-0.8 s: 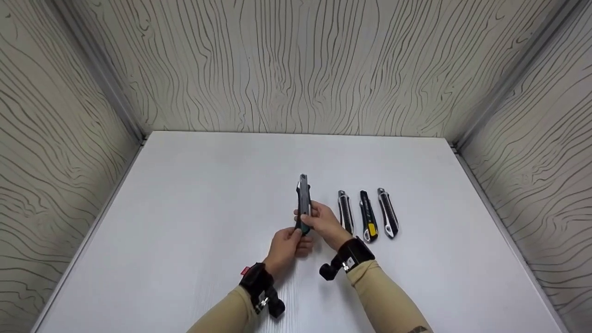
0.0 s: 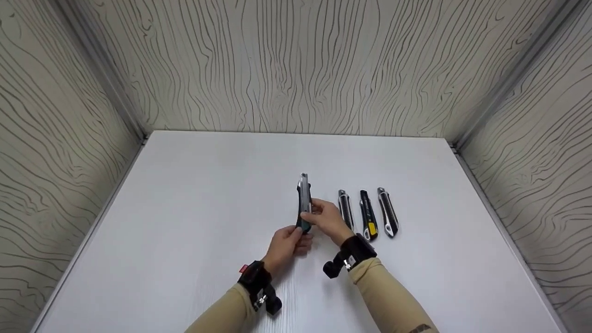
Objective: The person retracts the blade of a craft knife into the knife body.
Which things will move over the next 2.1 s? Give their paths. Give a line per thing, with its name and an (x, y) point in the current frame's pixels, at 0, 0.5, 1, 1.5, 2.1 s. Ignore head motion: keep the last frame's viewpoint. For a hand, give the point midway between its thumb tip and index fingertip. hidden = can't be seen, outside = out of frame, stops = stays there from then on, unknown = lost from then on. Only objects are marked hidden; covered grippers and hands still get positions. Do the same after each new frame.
silver and teal craft knife: (304, 203) (313, 205) (320, 209) (318, 210) (321, 214)
right hand: (309, 216) (320, 219) (326, 223) stops

